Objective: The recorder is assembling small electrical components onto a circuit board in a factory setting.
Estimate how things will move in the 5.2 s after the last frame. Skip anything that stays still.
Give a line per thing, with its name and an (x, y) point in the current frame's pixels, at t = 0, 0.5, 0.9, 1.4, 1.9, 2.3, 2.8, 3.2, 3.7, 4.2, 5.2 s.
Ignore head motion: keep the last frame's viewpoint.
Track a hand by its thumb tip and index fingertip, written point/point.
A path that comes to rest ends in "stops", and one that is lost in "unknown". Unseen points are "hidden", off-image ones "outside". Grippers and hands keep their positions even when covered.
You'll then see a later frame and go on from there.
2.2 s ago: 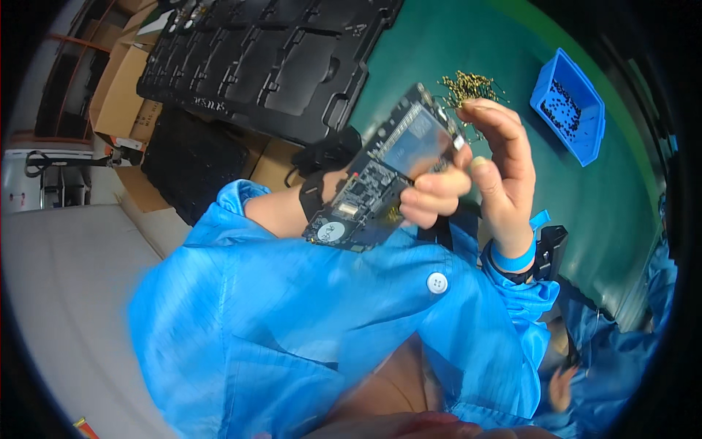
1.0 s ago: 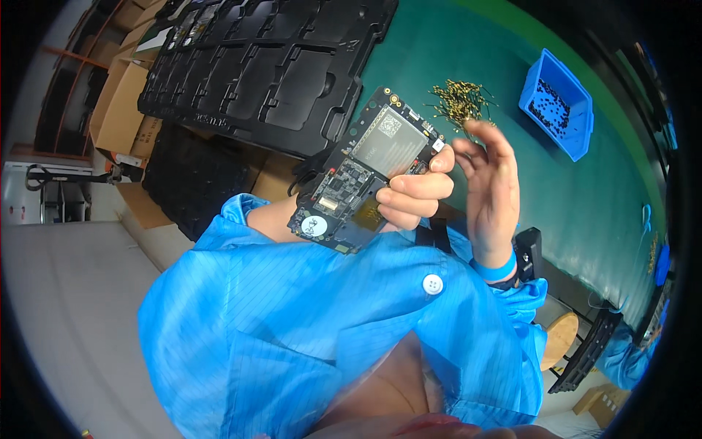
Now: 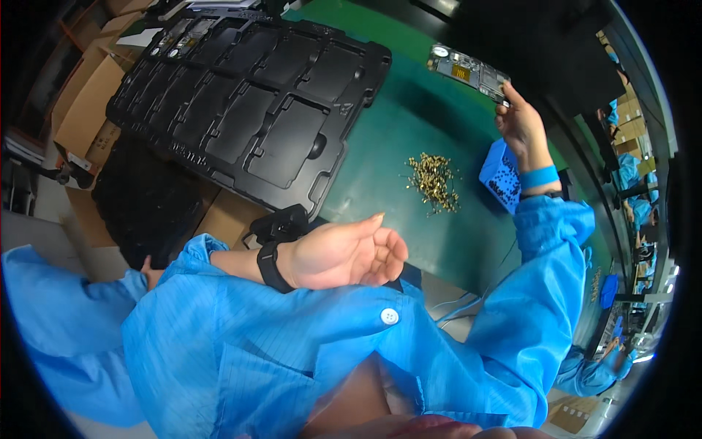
black circuit board with silver shield: (469, 74) (470, 70) (443, 165) (421, 50) (444, 49) (445, 61) (445, 61) (445, 61) hidden hidden hidden
black circuit board with silver shield: (192, 37) (192, 37) (192, 37) (192, 37) (192, 37) (196, 32) (202, 25) (228, 33) (400, 124) (396, 216) (402, 213)
left hand: (373, 206)/(403, 253) (364, 210)/(389, 257) (358, 125)/(361, 85) (413, 50)/(408, 59) (436, 56)/(428, 51) (270, 10)/(252, 7) (213, 30)/(188, 30) (203, 23)/(183, 21) (290, 96)/(298, 77) (394, 210)/(394, 184) (398, 211)/(389, 163)
right hand: (501, 82)/(493, 87) (495, 87)/(492, 93) (496, 145)/(474, 135) (478, 251)/(488, 221) (435, 228)/(438, 222) (438, 225)/(439, 222) (434, 226)/(436, 223) (441, 223)/(445, 214) (429, 197)/(438, 185) (432, 187)/(437, 182) (450, 192)/(449, 189)

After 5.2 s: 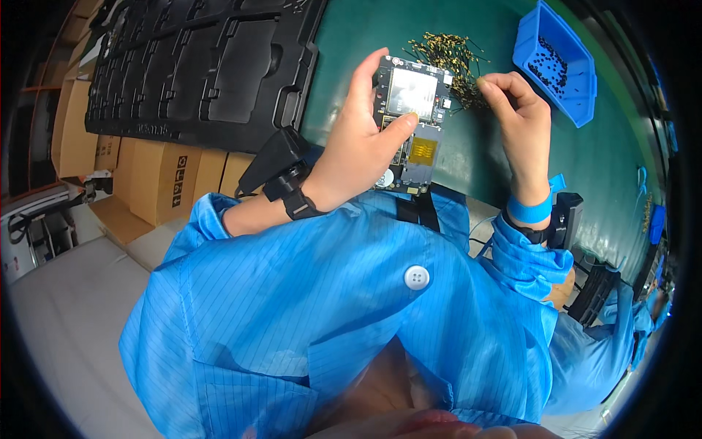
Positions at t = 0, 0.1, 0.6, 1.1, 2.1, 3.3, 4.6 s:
black circuit board with silver shield: (409, 124) (413, 126) (417, 135) (431, 149) (422, 147) (420, 174) hidden
short black wire with gold connectors: (476, 83) (468, 83) (472, 89) (455, 94) (467, 106) (470, 137) hidden
left hand: (411, 117)/(387, 55) (413, 120)/(390, 58) (420, 126)/(426, 85) (434, 119)/(440, 123) (433, 133)/(435, 103) (443, 160)/(442, 138) unknown
right hand: (481, 85)/(479, 81) (480, 84)/(478, 79) (478, 91)/(473, 85) (461, 101)/(458, 94) (467, 121)/(467, 118) (473, 145)/(477, 143) unknown

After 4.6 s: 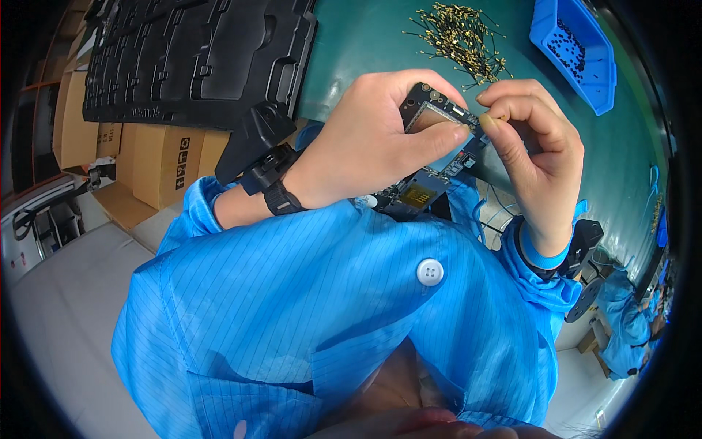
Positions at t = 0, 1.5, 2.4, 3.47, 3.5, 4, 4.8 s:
black circuit board with silver shield: hidden (433, 157) (428, 155) (420, 158) (420, 158) (416, 159) (424, 160)
short black wire with gold connectors: hidden (490, 126) (477, 121) (470, 111) (470, 110) (469, 114) (482, 118)

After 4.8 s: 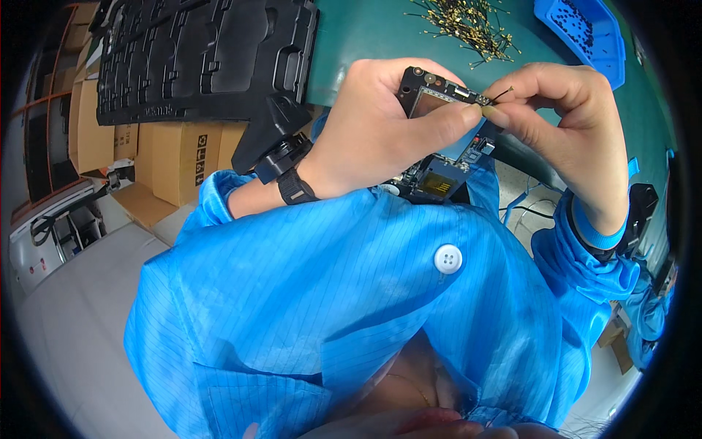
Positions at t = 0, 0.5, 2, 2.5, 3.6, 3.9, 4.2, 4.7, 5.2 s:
right hand: (494, 116)/(492, 107) (496, 120)/(494, 113) (494, 121)/(494, 114) (495, 125)/(496, 117) (487, 109)/(490, 103) (491, 102)/(495, 101) (491, 106)/(499, 102) (493, 114)/(501, 105) (499, 127)/(501, 115)

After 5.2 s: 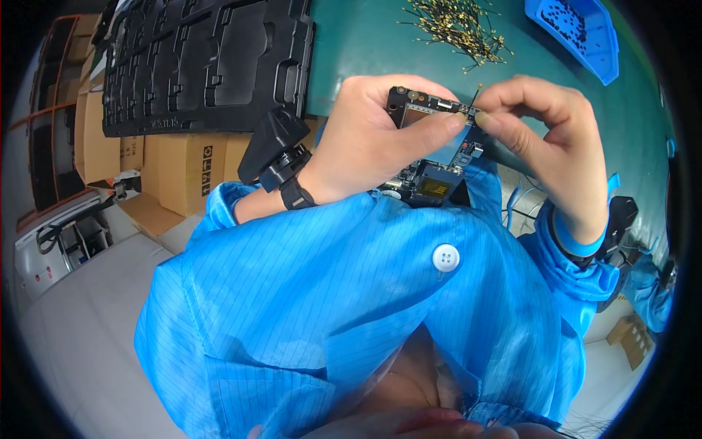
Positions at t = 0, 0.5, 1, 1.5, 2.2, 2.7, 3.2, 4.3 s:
short black wire with gold connectors: (475, 98) (481, 105) (480, 102) (482, 109) (487, 113) (483, 118) (484, 123) hidden
left hand: (452, 126)/(457, 105) (453, 133)/(459, 111) (453, 134)/(461, 112) (458, 134)/(465, 112) (459, 141)/(468, 120) (456, 145)/(466, 123) stops
right hand: (485, 125)/(486, 113) (482, 130)/(482, 120) (481, 130)/(481, 123) (483, 135)/(485, 129) (486, 139)/(487, 133) (484, 142)/(488, 134) (492, 146)/(491, 142) unknown

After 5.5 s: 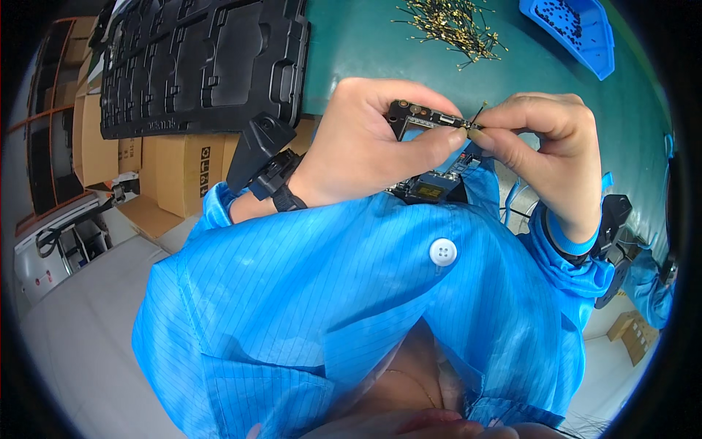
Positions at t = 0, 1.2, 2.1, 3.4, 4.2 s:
black circuit board with silver shield: (432, 154) (435, 150) (448, 154) (452, 148) (457, 153)
short black wire with gold connectors: (478, 114) (478, 114) (496, 121) (513, 128) (518, 138)
left hand: (446, 141)/(459, 123) (451, 139)/(457, 122) (468, 139)/(468, 126) (467, 135)/(467, 121) (473, 141)/(473, 125)
right hand: (483, 140)/(481, 134) (483, 138)/(481, 134) (497, 140)/(496, 124) (506, 136)/(514, 122) (508, 142)/(515, 133)

